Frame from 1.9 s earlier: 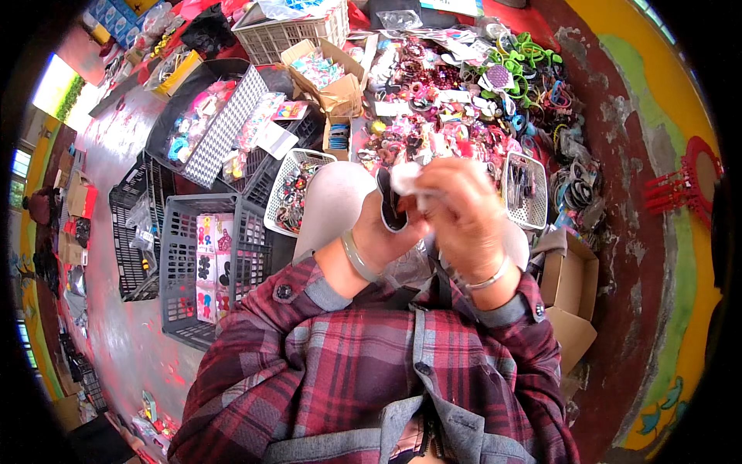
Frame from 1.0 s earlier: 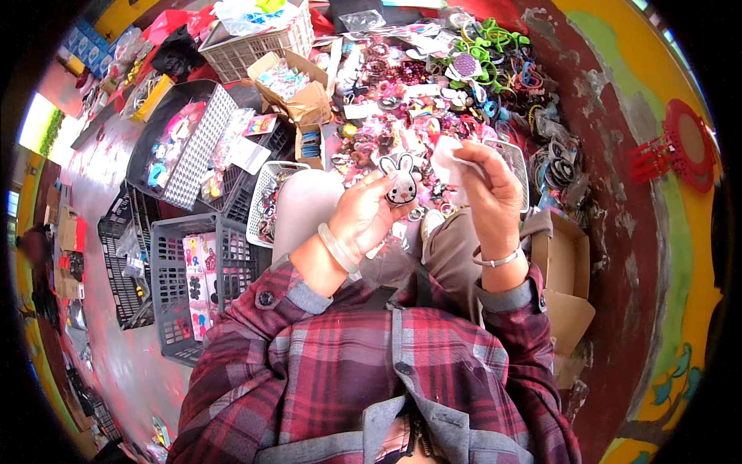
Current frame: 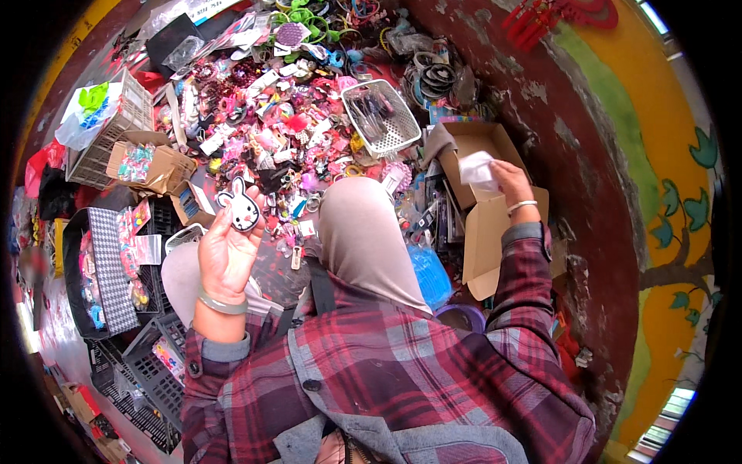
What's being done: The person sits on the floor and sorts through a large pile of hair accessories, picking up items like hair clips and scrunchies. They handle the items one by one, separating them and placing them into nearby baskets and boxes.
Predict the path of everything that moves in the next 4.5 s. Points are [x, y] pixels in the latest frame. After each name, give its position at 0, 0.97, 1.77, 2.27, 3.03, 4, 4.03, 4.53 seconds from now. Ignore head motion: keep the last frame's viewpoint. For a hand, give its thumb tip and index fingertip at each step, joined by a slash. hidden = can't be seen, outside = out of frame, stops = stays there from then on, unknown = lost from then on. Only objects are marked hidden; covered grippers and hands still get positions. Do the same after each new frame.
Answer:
white bunny hair clip with black outline: [240, 208] [256, 209] [215, 204] [228, 191] [224, 198] [237, 191] [238, 188] [214, 170]
white tissue: [477, 169] [488, 201] stops
small clear plastic bag: hidden hidden hidden [159, 246] [160, 247] [155, 258] [154, 253] [159, 175]
left hand: [226, 207]/[240, 190] [242, 209]/[259, 194] [167, 242]/[180, 235] [169, 257]/[180, 256] [174, 251]/[174, 250] [168, 261]/[168, 252] [163, 259]/[163, 250] [107, 201]/[124, 171]
right hand: [492, 164]/[489, 165] [501, 225]/[504, 228] [202, 179]/[198, 189] [216, 167]/[215, 178] [213, 177]/[214, 187] [223, 177]/[220, 175] [223, 175]/[221, 172] [201, 131]/[190, 158]

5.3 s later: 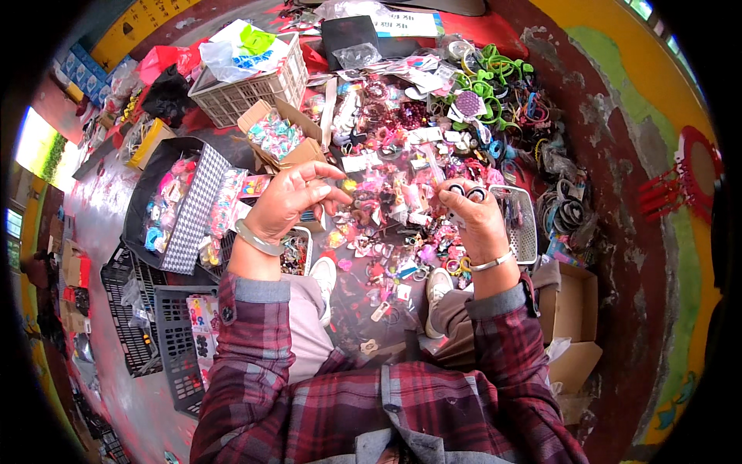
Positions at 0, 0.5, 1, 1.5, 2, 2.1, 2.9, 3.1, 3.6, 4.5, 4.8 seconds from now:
white bunny hair clip with black outline: [464, 200] [458, 210] [465, 195] [445, 202] [440, 202] [440, 203] [441, 203] [440, 205] [436, 205] [453, 201] [422, 206]
small clear plastic bag: [394, 197] [402, 218] [405, 213] [393, 220] [394, 221] [394, 222] [398, 218] stops
left hand: [329, 188]/[341, 175] [376, 204]/[387, 172] [402, 201]/[404, 202] [400, 203]/[407, 199] [398, 195]/[403, 202] [398, 195]/[402, 202] [400, 202]/[398, 198] [399, 205]/[398, 203] [389, 209]/[392, 204] [382, 208]/[385, 208] [387, 209]/[387, 213]
right hand: [445, 195]/[440, 191] [438, 210]/[431, 203] [450, 185]/[442, 174] [423, 204]/[422, 201] [421, 202]/[418, 200] [421, 202]/[418, 200] [417, 204]/[420, 193] [418, 206]/[419, 201] [416, 208]/[415, 203] [455, 170]/[440, 179] [424, 194]/[422, 193]

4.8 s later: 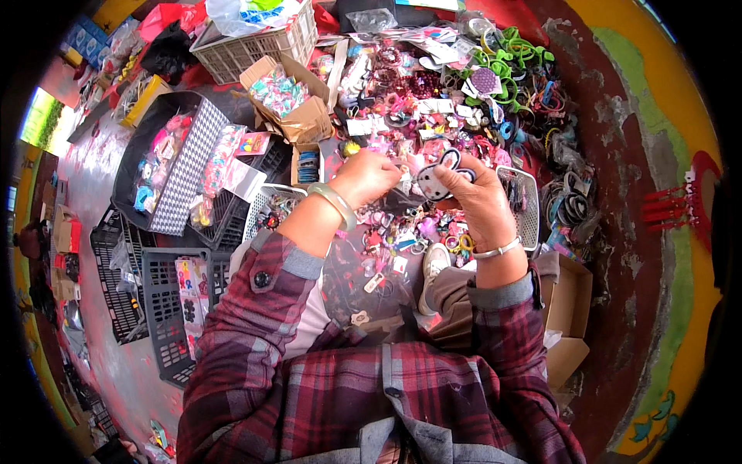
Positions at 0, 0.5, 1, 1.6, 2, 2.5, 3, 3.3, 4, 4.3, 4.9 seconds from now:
white bunny hair clip with black outline: [438, 177] [421, 180] [421, 184] [423, 188] [439, 187] [428, 191] [443, 154] [433, 168] [406, 183] [411, 192] [415, 207]
small clear plastic bag: [410, 186] [414, 185] [420, 180] [422, 177] [434, 170] [429, 174] [437, 152] [430, 165] [416, 166] [420, 175] [430, 185]
left hand: [396, 177]/[396, 181] [400, 172]/[401, 176] [418, 169]/[425, 177] [415, 157]/[427, 165] [406, 136]/[421, 147] [415, 149]/[428, 162] [372, 109]/[405, 135] [358, 105]/[397, 128] [402, 132]/[419, 139] [413, 146]/[432, 158] [407, 155]/[418, 159]
right hand: [442, 164]/[440, 163] [434, 184]/[433, 174] [436, 182]/[438, 168] [453, 158]/[449, 148] [471, 151]/[458, 154] [465, 148]/[450, 153] [456, 162]/[459, 158] [446, 167]/[447, 163] [462, 156]/[447, 157] [471, 151]/[459, 145] [487, 148]/[478, 144]

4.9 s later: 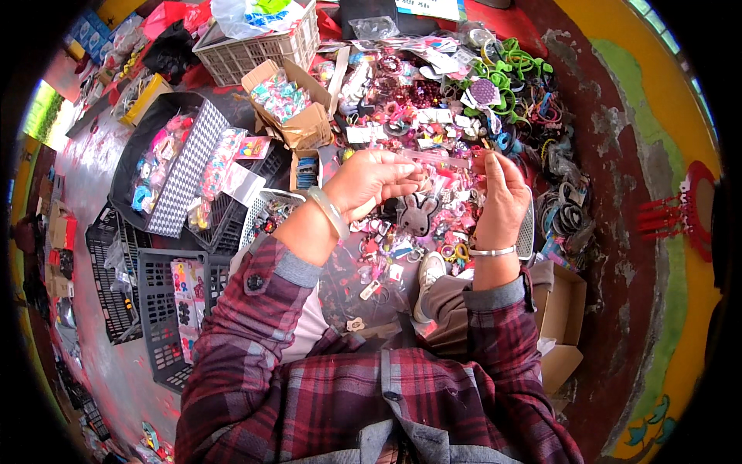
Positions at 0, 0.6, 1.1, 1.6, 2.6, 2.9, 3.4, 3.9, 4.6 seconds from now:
white bunny hair clip with black outline: [416, 216] [415, 211] [415, 207] [370, 169] [404, 206] [405, 211] [418, 206] [419, 207] [409, 212]
small clear plastic bag: [431, 195] [419, 195] [420, 197] [376, 160] [411, 194] [413, 199] [422, 194] [422, 198] [416, 202]
left hand: [410, 165]/[420, 169] [416, 184]/[426, 188] [416, 183]/[424, 181] [358, 130]/[367, 133] [396, 158]/[407, 163] [400, 162]/[412, 165] [392, 148]/[405, 151] [405, 160]/[417, 165] [409, 172]/[419, 172]
right hand: [488, 160]/[479, 156] [429, 182]/[429, 176] [446, 173]/[450, 174] [502, 185]/[498, 179] [450, 176]/[446, 159] [457, 173]/[446, 169] [467, 172]/[458, 167] [459, 187]/[449, 185] [472, 195]/[462, 194]

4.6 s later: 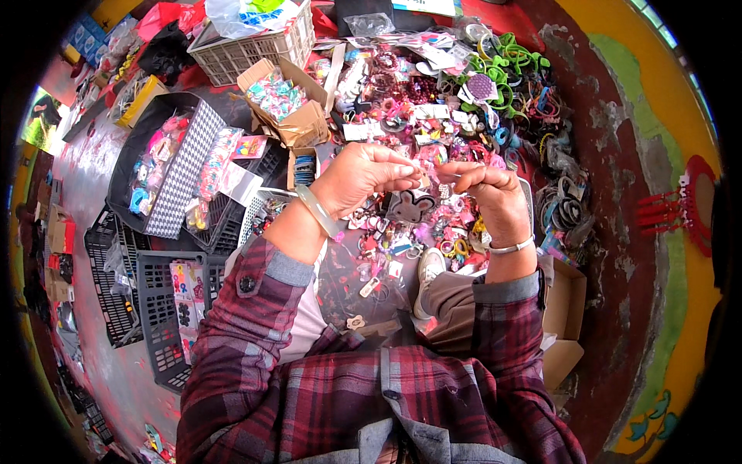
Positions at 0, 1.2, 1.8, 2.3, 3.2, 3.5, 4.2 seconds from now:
white bunny hair clip with black outline: [407, 209] [412, 208] [407, 211] [418, 201] [400, 225] [359, 220] [132, 171]
small clear plastic bag: [414, 198] [418, 201] [416, 205] [424, 191] [410, 219] [369, 213] [134, 171]
left hand: [407, 168]/[417, 168] [421, 193]/[425, 190] [409, 183]/[410, 186] [387, 164]/[392, 163] [416, 200]/[415, 195] [371, 178]/[370, 178] [130, 180]/[132, 177]
right hand: [471, 191]/[460, 190] [429, 193]/[430, 193] [447, 189]/[453, 194] [476, 169]/[471, 179] [451, 180]/[455, 190] [426, 173]/[433, 181] [397, 172]/[404, 181]

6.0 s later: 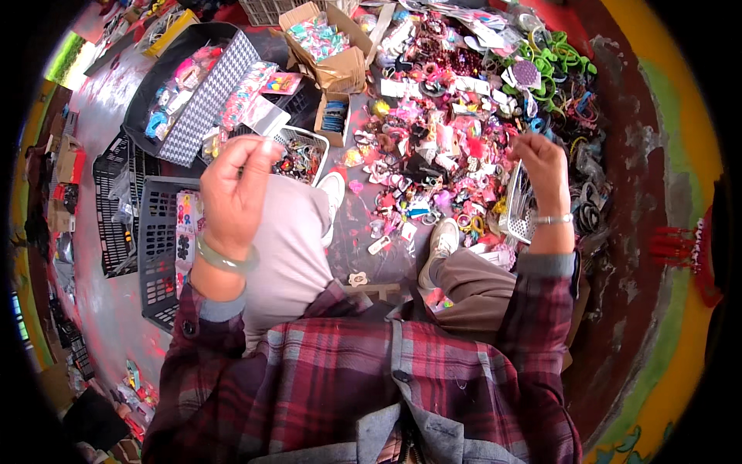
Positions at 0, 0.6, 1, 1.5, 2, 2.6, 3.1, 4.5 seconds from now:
pink fluffy hair clip: hidden hidden hidden [434, 168] [441, 131] [423, 140] [421, 139] [618, 166]
left hand: [266, 149]/[272, 155] [311, 138]/[322, 154] [317, 143]/[325, 160] [351, 136]/[357, 156] [379, 113]/[415, 133] [402, 129]/[419, 127] [402, 126]/[420, 122] [369, 102]/[423, 110]
right hand: [515, 146]/[511, 146] [400, 184]/[402, 183] [408, 187]/[416, 190] [447, 162]/[444, 168] [472, 144]/[444, 138] [459, 167]/[452, 156] [457, 162]/[436, 156] [565, 172]/[553, 162]

